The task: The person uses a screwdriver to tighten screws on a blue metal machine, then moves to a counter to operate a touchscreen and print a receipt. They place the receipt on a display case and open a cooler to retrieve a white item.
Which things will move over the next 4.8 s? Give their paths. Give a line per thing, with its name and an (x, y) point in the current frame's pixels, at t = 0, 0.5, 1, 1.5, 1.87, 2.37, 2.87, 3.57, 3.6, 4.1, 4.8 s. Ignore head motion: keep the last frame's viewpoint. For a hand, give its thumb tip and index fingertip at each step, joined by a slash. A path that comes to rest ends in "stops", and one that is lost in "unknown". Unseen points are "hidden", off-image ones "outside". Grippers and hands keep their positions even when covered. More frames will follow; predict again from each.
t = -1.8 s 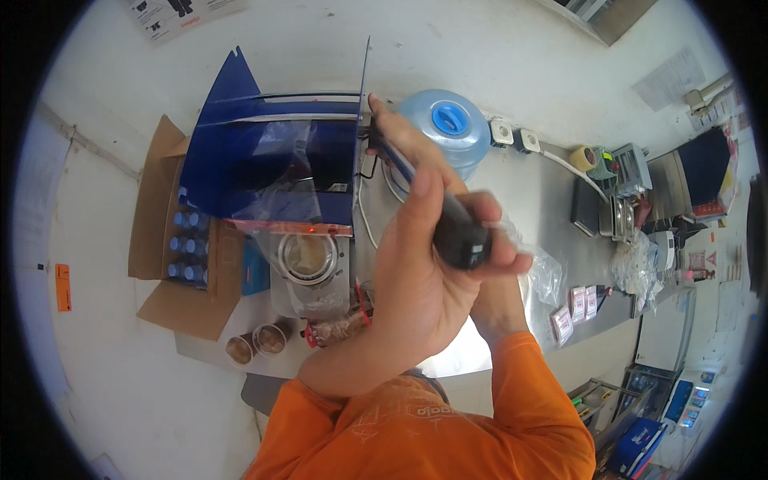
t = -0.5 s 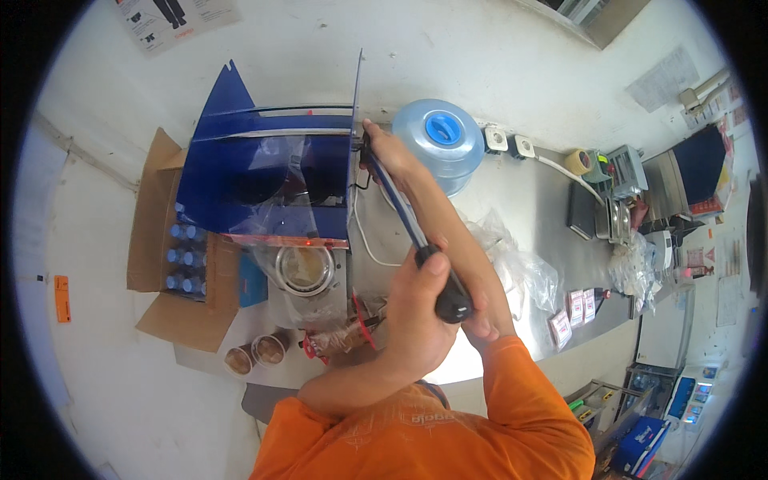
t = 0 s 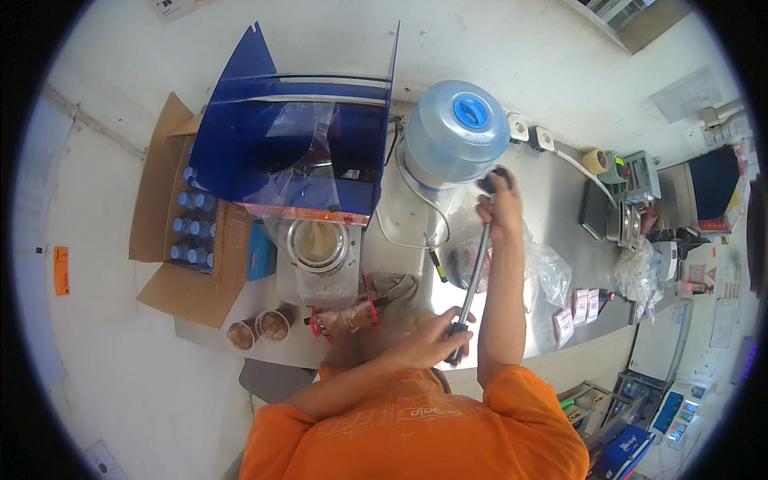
metal lever handle with black grip: (476, 270) (472, 214) (454, 209) (437, 207) (437, 207) (437, 207) (437, 207) hidden hidden hidden hidden
yellow and black screwdriver: (437, 263) (437, 263) (437, 263) (437, 263) (437, 263) (437, 263) (439, 254) (214, 219) (208, 216) (194, 197) (196, 194)
left hand: (466, 332)/(466, 318) (315, 267)/(312, 253) (246, 212)/(241, 198) (295, 215)/(297, 202) (302, 219)/(299, 207) (259, 294)/(245, 274) (234, 254)/(211, 254) (208, 239)/(216, 219) (203, 238)/(211, 214) (198, 197)/(204, 191) (196, 193)/(203, 188)
right hand: (493, 175)/(497, 166) (506, 178)/(519, 185) (494, 172)/(496, 182) (262, 210)/(264, 157) (281, 208)/(291, 161) (472, 218)/(470, 218) (438, 261)/(447, 254) (222, 223)/(225, 217) (220, 215)/(224, 210) (216, 190)/(219, 191) (217, 186)/(218, 193)

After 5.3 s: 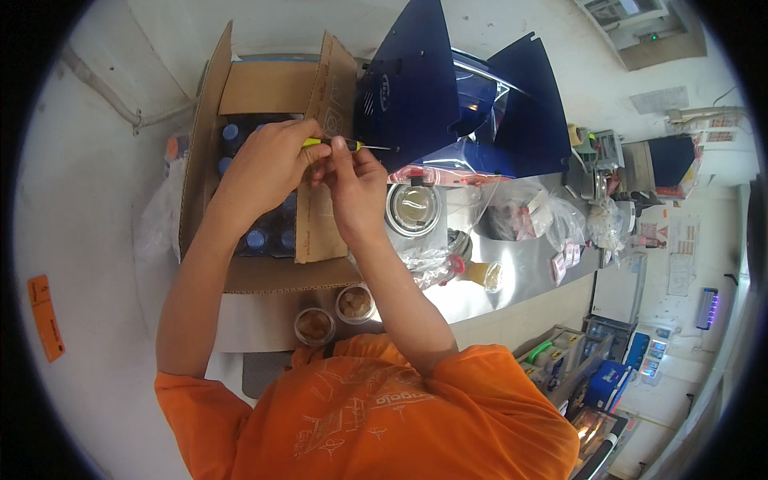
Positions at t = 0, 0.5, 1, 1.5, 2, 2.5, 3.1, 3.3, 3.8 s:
yellow and black screwdriver: (344, 144) (343, 156) (340, 143) (337, 143) (332, 155) (321, 162) (330, 157) (335, 145) (335, 148)
left hand: (325, 148)/(315, 144) (334, 150)/(311, 168) (342, 137)/(321, 135) (344, 146)/(331, 133) (346, 136)/(310, 162) (335, 162)/(318, 149) (348, 156)/(335, 159) (339, 152)/(331, 142) (347, 154)/(334, 147)
right hand: (342, 141)/(328, 151) (378, 193)/(365, 191) (432, 237)/(421, 231) (451, 221)/(464, 209) (431, 149)/(437, 126) (441, 147)/(451, 127) (444, 135)/(453, 127) (445, 130)/(454, 127) (438, 129)/(453, 125)

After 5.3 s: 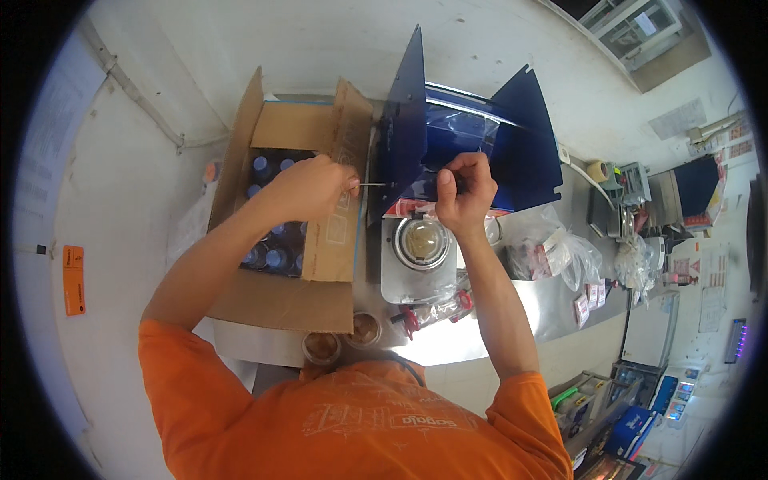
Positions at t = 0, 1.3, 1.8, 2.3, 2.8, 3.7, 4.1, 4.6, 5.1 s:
left hand: (349, 194)/(347, 186) (368, 168)/(355, 207) (338, 197)/(335, 173) (336, 189)/(338, 184) (332, 194)/(329, 176) (351, 195)/(338, 206) (352, 200)/(342, 193) (358, 201)/(350, 188) (355, 191)/(345, 206)
right hand: (434, 168)/(451, 166) (395, 233)/(406, 225) (346, 178)/(336, 179) (352, 200)/(353, 200) (412, 213)/(417, 170) (415, 218)/(415, 183) (405, 215)/(413, 182) (405, 210)/(415, 174) (398, 210)/(417, 191)

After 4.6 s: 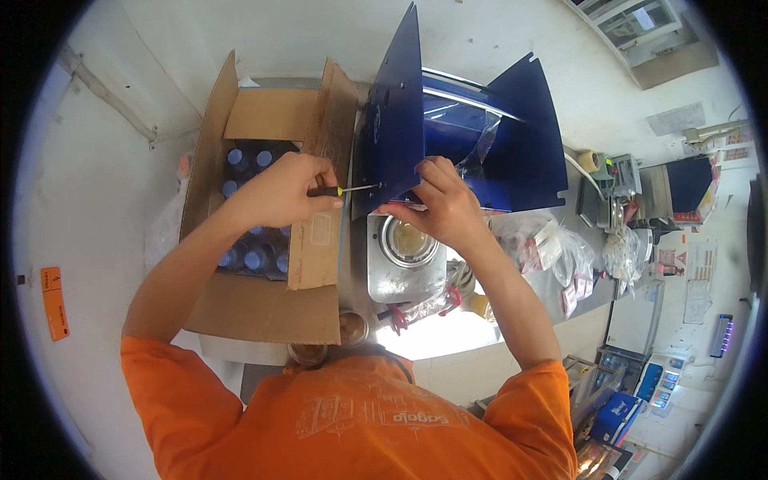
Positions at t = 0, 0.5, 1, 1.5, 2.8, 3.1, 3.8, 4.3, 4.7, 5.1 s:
yellow and black screwdriver: (330, 192) (327, 193) (330, 185) (338, 189) (307, 186) (310, 181) (308, 174) (308, 184) (307, 180) (306, 177)
left hand: (340, 203)/(332, 187) (337, 191)/(327, 207) (340, 196)/(337, 189) (344, 196)/(337, 210) (281, 189)/(286, 177) (275, 186)/(290, 173) (276, 193)/(293, 173) (290, 203)/(304, 146) (292, 196)/(306, 127) (294, 201)/(302, 131)
right hand: (393, 212)/(404, 172) (385, 213)/(406, 192) (386, 211)/(409, 187) (387, 212)/(400, 176) (311, 206)/(316, 193) (305, 196)/(316, 180) (299, 198)/(306, 184) (305, 197)/(312, 187) (304, 188)/(311, 168) (307, 195)/(310, 163)

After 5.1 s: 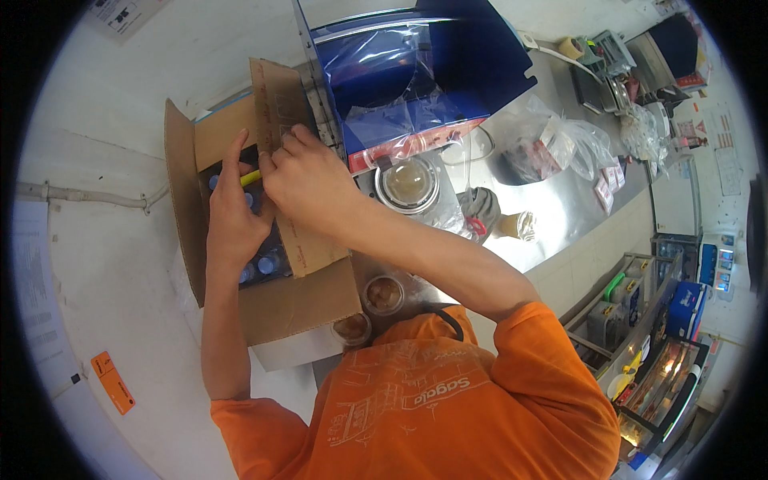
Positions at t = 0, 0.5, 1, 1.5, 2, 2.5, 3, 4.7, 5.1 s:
yellow and black screwdriver: (269, 169) (290, 165) (291, 173) (300, 174) (301, 185) (294, 173) (305, 187) (292, 166) (291, 170)
left hand: (270, 195)/(245, 132) (279, 179)/(270, 166) (285, 167)/(276, 191) (300, 183)/(286, 172) (304, 193)/(288, 195) (301, 180)/(296, 172) (304, 184)/(307, 192) (292, 166)/(297, 154) (310, 162)/(299, 148)
right hand: (277, 185)/(267, 155) (319, 194)/(324, 174) (303, 166)/(288, 167) (391, 172)/(397, 147) (373, 138)/(406, 115) (372, 134)/(408, 116) (368, 137)/(402, 114) (375, 132)/(398, 107) (388, 132)/(412, 106)

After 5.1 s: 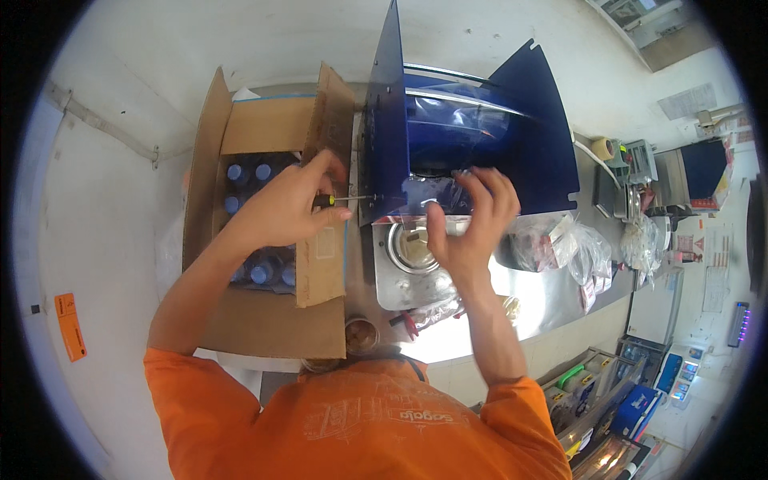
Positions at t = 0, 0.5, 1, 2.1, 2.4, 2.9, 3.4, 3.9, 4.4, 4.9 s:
yellow and black screwdriver: (324, 200) (309, 191) (349, 202) (349, 291) (350, 313) (336, 249) (329, 225) (324, 219) (327, 207) (323, 194)
left hand: (345, 201)/(339, 181) (346, 201)/(344, 195) (367, 198)/(367, 184) (309, 168)/(302, 143) (368, 314)/(351, 280) (324, 292)/(309, 227) (295, 249)/(304, 229) (291, 239)/(301, 221) (287, 221)/(297, 210) (292, 193)/(300, 190)
right hand: (431, 203)/(461, 187) (442, 279)/(456, 268) (451, 311)/(459, 305) (492, 361)/(494, 361) (467, 349)/(465, 339) (340, 234)/(338, 237) (343, 204)/(341, 216) (339, 197)/(337, 210) (348, 188)/(331, 194) (332, 181)/(323, 191)

